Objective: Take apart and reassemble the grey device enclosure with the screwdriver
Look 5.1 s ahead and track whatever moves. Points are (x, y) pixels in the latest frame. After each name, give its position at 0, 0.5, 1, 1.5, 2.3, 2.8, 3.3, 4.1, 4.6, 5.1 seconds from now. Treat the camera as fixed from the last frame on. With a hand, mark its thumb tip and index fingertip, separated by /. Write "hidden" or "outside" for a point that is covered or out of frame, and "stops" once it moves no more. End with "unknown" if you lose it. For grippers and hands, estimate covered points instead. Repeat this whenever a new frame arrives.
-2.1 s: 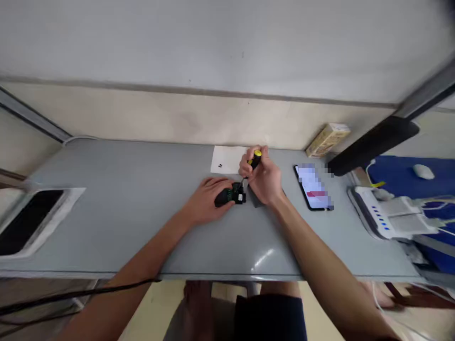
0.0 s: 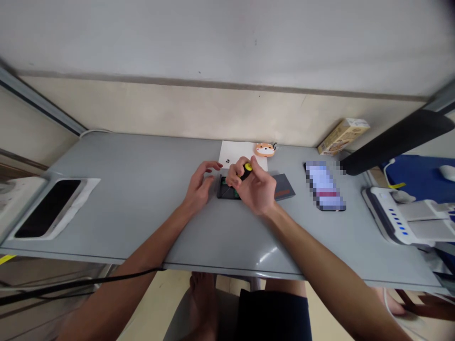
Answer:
black and yellow screwdriver: (245, 173) (263, 162) (269, 158) (285, 151) (278, 174) (274, 172) (271, 170) (269, 169) stops
green circuit board: (231, 189) (231, 189) (231, 189) (231, 189) (239, 185) (244, 199) (241, 208) stops
grey enclosure base tray: (228, 190) (228, 190) (228, 190) (228, 190) (235, 185) (240, 177) (234, 183) (228, 182) stops
grey enclosure lid with red lettering: (281, 188) (281, 188) (281, 188) (281, 188) (272, 188) (267, 186) (264, 184) stops
left hand: (213, 177)/(219, 171) (231, 187)/(232, 182) (228, 184)/(230, 186) (247, 159)/(246, 160) (239, 197)/(244, 175) (242, 210)/(249, 187) (232, 191)/(236, 180) (220, 189)/(223, 176) (213, 181)/(217, 168) (214, 182)/(216, 168)
right hand: (257, 152)/(245, 176) (277, 139)/(269, 160) (284, 138)/(277, 156) (308, 134)/(299, 148) (268, 182)/(266, 173) (264, 180)/(270, 177) (262, 178)/(265, 174) (258, 172)/(264, 175) stops

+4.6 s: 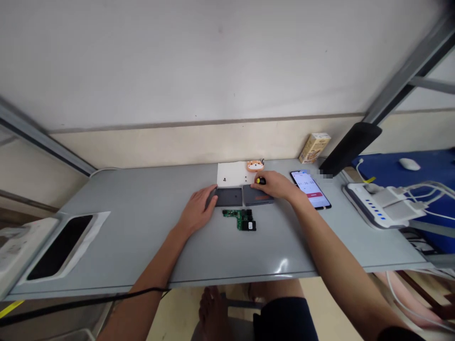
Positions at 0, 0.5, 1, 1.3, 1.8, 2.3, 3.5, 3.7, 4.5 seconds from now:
black and yellow screwdriver: (260, 181) (262, 179) (261, 180) (259, 180) (260, 227) (257, 229) (256, 229) (256, 225) (247, 199)
green circuit board: (243, 220) (243, 220) (243, 220) (243, 220) (240, 219) (239, 220) (239, 219) (236, 217) (229, 194)
right hand: (253, 185)/(258, 186) (254, 184)/(259, 186) (253, 184)/(258, 184) (252, 183)/(255, 184) (246, 232)/(246, 218) (245, 232)/(244, 217) (245, 235)/(243, 217) (242, 228)/(242, 215) (235, 204)/(235, 195)

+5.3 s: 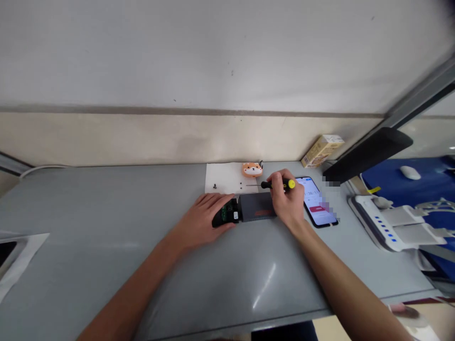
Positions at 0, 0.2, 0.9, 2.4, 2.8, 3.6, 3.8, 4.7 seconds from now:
black and yellow screwdriver: (274, 185) (269, 186) (271, 185) (262, 192) (259, 194) (249, 187) (253, 187) (253, 191)
tiny black screw: (241, 188) (241, 188) (236, 191) (240, 204) (241, 204) hidden hidden hidden
left hand: (233, 223)/(235, 197) (231, 220)/(234, 196) (232, 224)/(235, 201) (232, 226)/(231, 198) (231, 224)/(232, 200) (231, 223)/(234, 214) stops
right hand: (274, 173)/(269, 184) (268, 175)/(265, 184) (281, 169)/(268, 182) (260, 185)/(261, 187) (258, 187)/(258, 190) (238, 180)/(240, 185) (244, 178)/(249, 188) (268, 167)/(251, 175)

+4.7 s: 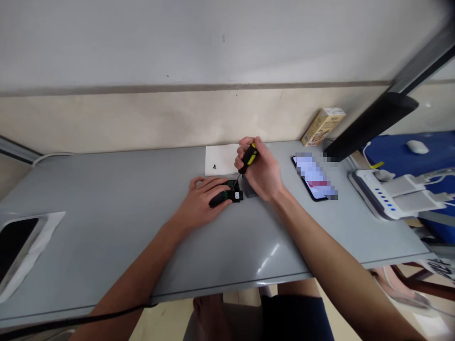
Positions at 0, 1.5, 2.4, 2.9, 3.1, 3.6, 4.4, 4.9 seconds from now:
black and yellow screwdriver: (247, 161) (248, 160) (258, 160) (252, 157) (246, 163) (248, 162) (259, 156) (263, 150)
left hand: (229, 199)/(231, 191) (229, 198)/(230, 191) (229, 199)/(231, 192) (228, 199)/(230, 193) (228, 199)/(230, 193) (229, 199)/(230, 192) (230, 200)/(232, 192) (223, 192)/(229, 187)
right hand: (260, 134)/(245, 147) (264, 133)/(239, 144) (258, 137)/(252, 151) (259, 136)/(249, 151) (255, 141)/(251, 149) (254, 143)/(253, 152) (262, 137)/(260, 153) (266, 135)/(263, 148)

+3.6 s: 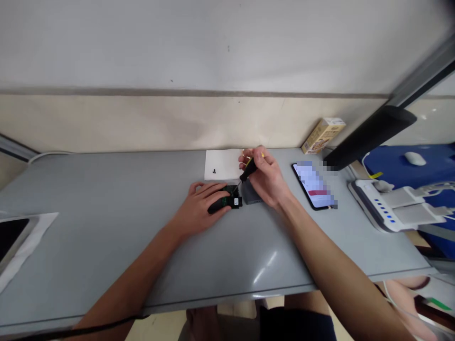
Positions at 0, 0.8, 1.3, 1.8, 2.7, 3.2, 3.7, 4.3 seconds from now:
black and yellow screwdriver: (249, 170) (260, 163) (264, 158) (256, 165) (252, 168) (252, 167) (250, 168) (246, 169)
tiny black screw: hidden (239, 169) (240, 168) (222, 184) (219, 187) (219, 187) (217, 189) (212, 189)
left hand: (228, 205)/(229, 198) (229, 206)/(231, 198) (223, 198)/(228, 193) (219, 190)/(221, 185) (216, 189)/(218, 190) (215, 189)/(217, 191) (213, 190)/(215, 192) (207, 190)/(213, 186)
right hand: (256, 151)/(254, 159) (264, 145)/(261, 160) (268, 143)/(263, 155) (264, 144)/(258, 159) (260, 145)/(256, 162) (258, 146)/(255, 162) (256, 148)/(253, 164) (252, 151)/(250, 166)

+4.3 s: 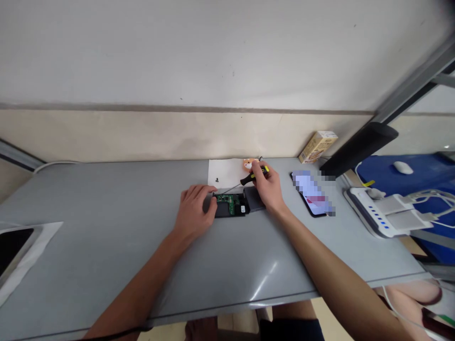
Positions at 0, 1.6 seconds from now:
left hand: (212, 198)/(217, 194) (209, 319)/(208, 294)
right hand: (255, 161)/(253, 175) (241, 163)/(245, 175)

